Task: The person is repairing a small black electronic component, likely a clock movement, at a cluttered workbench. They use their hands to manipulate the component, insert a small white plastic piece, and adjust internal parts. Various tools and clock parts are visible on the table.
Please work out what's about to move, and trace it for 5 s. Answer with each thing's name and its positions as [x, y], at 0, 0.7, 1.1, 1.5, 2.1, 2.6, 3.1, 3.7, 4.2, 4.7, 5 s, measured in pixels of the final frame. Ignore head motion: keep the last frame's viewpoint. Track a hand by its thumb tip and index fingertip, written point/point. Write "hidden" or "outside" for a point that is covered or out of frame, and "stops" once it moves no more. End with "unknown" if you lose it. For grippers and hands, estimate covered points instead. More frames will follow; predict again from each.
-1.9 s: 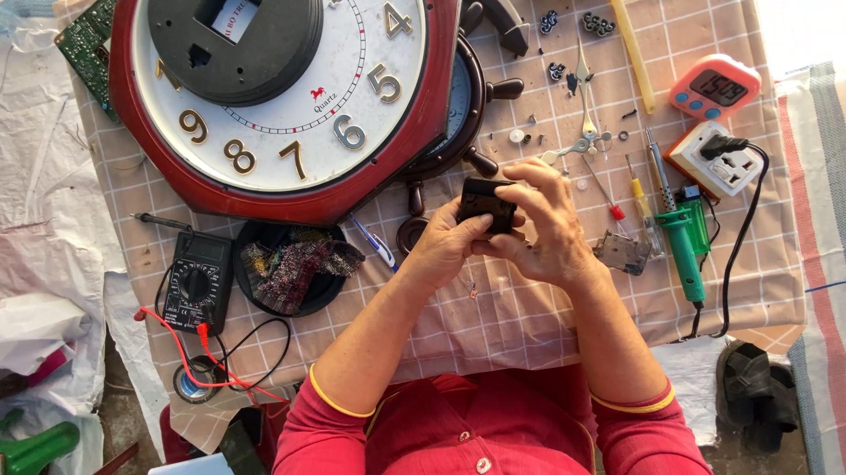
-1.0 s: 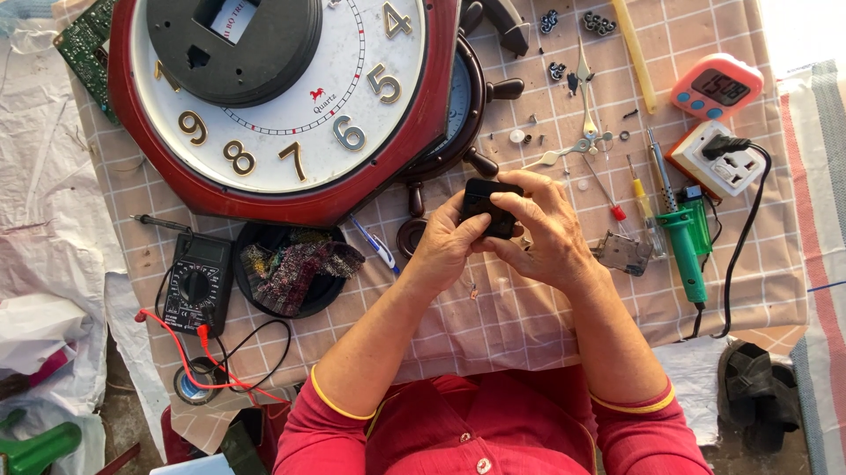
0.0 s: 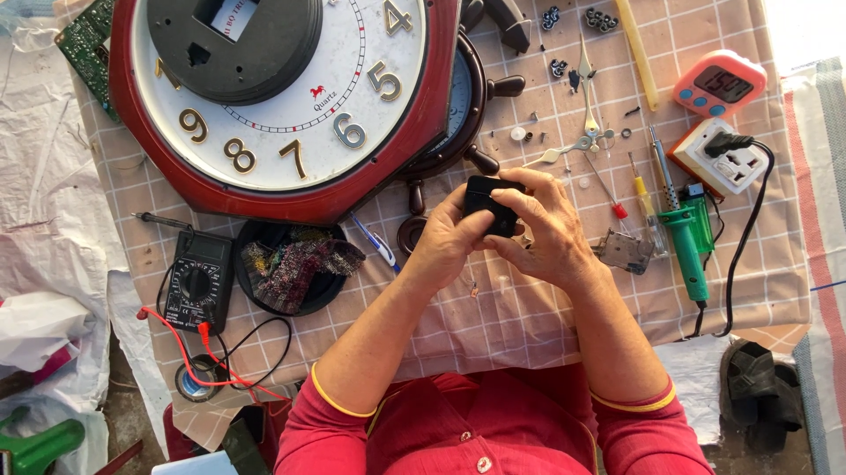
left hand: [498, 211]/[501, 183] [502, 211]/[494, 197] [501, 212]/[490, 204] [501, 211]/[492, 201] [500, 206]/[492, 204] [500, 214]/[491, 203] [503, 213]/[492, 204] [500, 213]/[490, 208] [501, 213]/[490, 208] [447, 192]/[497, 179] [453, 195]/[498, 173]
right hand: [482, 236]/[491, 190] [484, 240]/[497, 189] [479, 249]/[496, 175] [479, 248]/[496, 180] [481, 245]/[499, 176] [481, 246]/[496, 175] [485, 247]/[498, 177] [483, 248]/[499, 173] [478, 244]/[494, 175] [486, 245]/[497, 174] [500, 260]/[496, 178]

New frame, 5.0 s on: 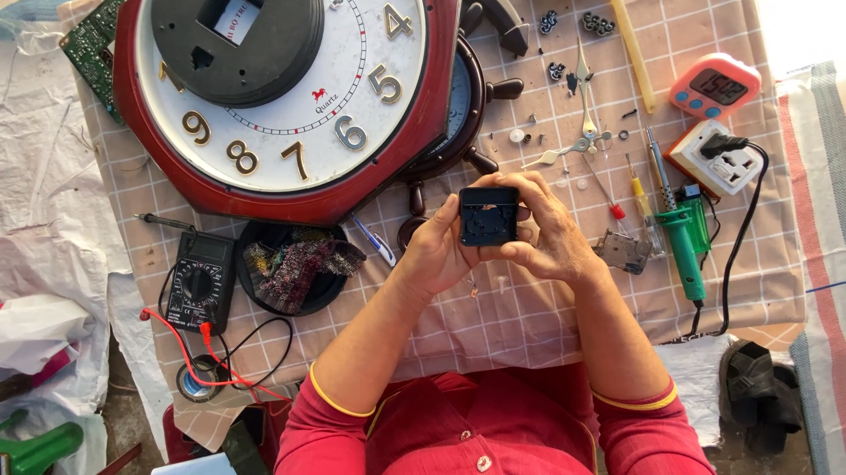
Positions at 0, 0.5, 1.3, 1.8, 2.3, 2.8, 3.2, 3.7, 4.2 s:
black square clock movement casing: [488, 216] [395, 183] [412, 193] [464, 297] [469, 294] [472, 293] [472, 289] [457, 290] [430, 290]
small white plastic piece: hidden hidden [506, 277] [525, 281] [518, 279] stops
left hand: [452, 194]/[497, 173] [350, 178]/[402, 143] [368, 182]/[424, 154] [431, 279]/[480, 262] [436, 278]/[479, 261] [444, 289]/[480, 256] [449, 287]/[473, 249] [427, 283]/[471, 252] [397, 283]/[451, 251]
right hand: [499, 258]/[495, 178] [496, 221]/[492, 200] [505, 279]/[498, 269] [515, 294]/[520, 293] [485, 316]/[482, 315] [511, 276]/[514, 272] [469, 310]/[465, 298] [598, 248]/[591, 237] [594, 241]/[580, 243]

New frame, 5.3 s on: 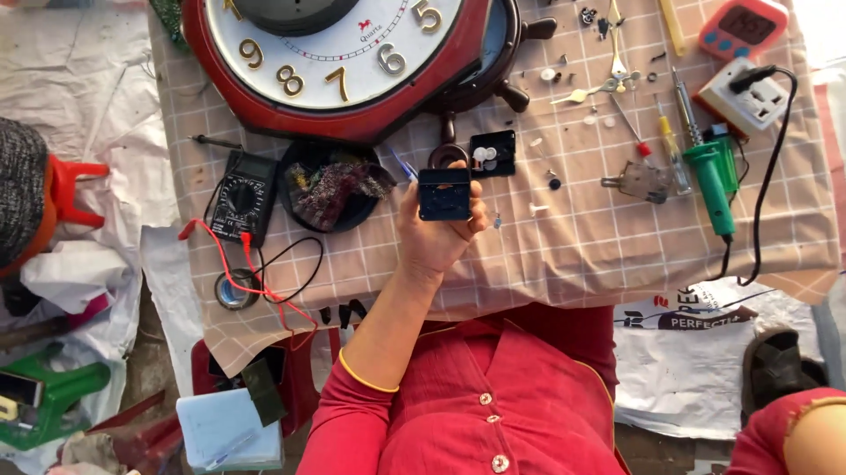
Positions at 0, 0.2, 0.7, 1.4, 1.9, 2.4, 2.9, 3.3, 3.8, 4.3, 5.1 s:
black square clock movement casing: [444, 194] [445, 196] [472, 209] [478, 213] [486, 213] [488, 216] [486, 217] [492, 221] [487, 217] stops
small black knob with shaft: [554, 183] [554, 183] hidden hidden [512, 231] hidden hidden hidden hidden hidden hidden
left hand: [411, 184]/[461, 162] [413, 188]/[463, 169] [438, 197]/[485, 173] [449, 207]/[494, 182] [459, 209]/[500, 180] [463, 211]/[497, 182] [460, 211]/[494, 183] [464, 214]/[489, 197] [461, 207]/[486, 192] stops

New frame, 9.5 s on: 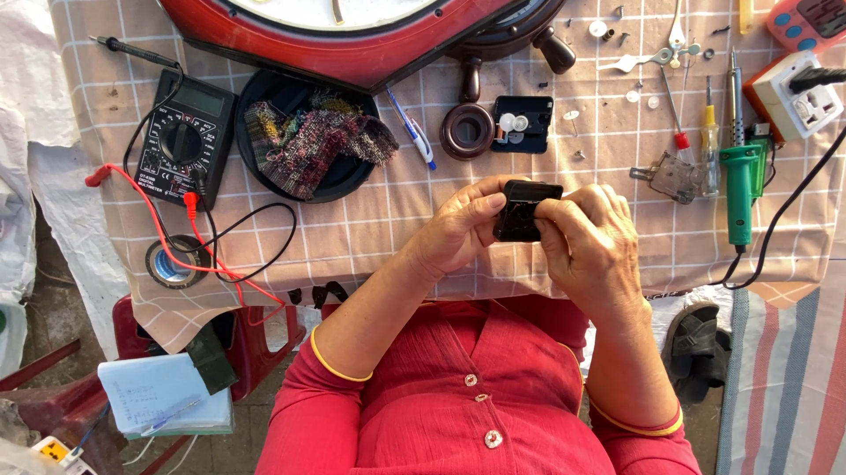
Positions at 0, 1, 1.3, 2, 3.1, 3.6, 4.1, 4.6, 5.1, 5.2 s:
black square clock movement casing: [526, 211] [526, 209] [520, 203] [519, 206] [550, 196] [544, 197] [547, 204] [549, 210] [562, 241] [563, 237]
small black knob with shaft: hidden hidden [595, 185] hidden hidden hidden hidden [606, 185] [582, 136] [582, 136]
left hand: [502, 191]/[526, 184] [501, 187]/[526, 180] [502, 193]/[541, 168] [515, 210]/[526, 175] [546, 203]/[553, 172] [542, 211]/[550, 173] [543, 218]/[552, 178] [553, 235]/[558, 182] [565, 244]/[574, 229] [559, 249]/[569, 221]
right hand: [541, 213]/[541, 212] [542, 221]/[541, 215] [606, 186]/[603, 188] [573, 223]/[574, 224] [571, 217]/[573, 215] [546, 217]/[548, 213] [548, 215]/[556, 215] [619, 186]/[632, 184] [571, 245]/[575, 223] [571, 242]/[575, 225]

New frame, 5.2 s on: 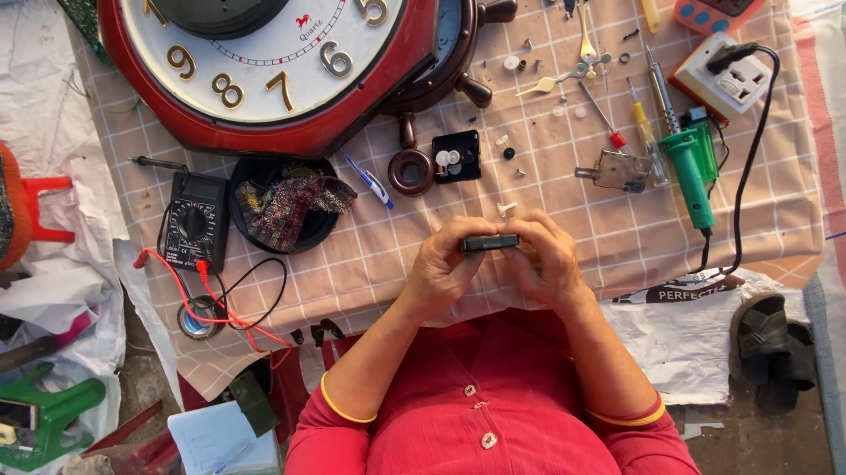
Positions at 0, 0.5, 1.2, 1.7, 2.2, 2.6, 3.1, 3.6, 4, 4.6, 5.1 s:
black square clock movement casing: [490, 243] [480, 238] [469, 218] stops
left hand: [488, 254]/[489, 228] [488, 268]/[467, 202] [480, 247]/[455, 189] [481, 248]/[460, 195] [480, 248]/[458, 198] [479, 250]/[453, 195] [478, 248]/[451, 192] [479, 250]/[456, 194] [478, 248]/[452, 193] [480, 250]/[451, 192] [483, 252]/[457, 194]
right hand: [501, 246]/[501, 230] [498, 225]/[490, 203] [471, 233]/[466, 219] [464, 230]/[469, 227] [462, 227]/[466, 226] [478, 227]/[477, 220] [470, 258]/[463, 236] [466, 250]/[462, 235] [469, 251]/[462, 233] [544, 198]/[533, 202] [499, 249]/[486, 225]

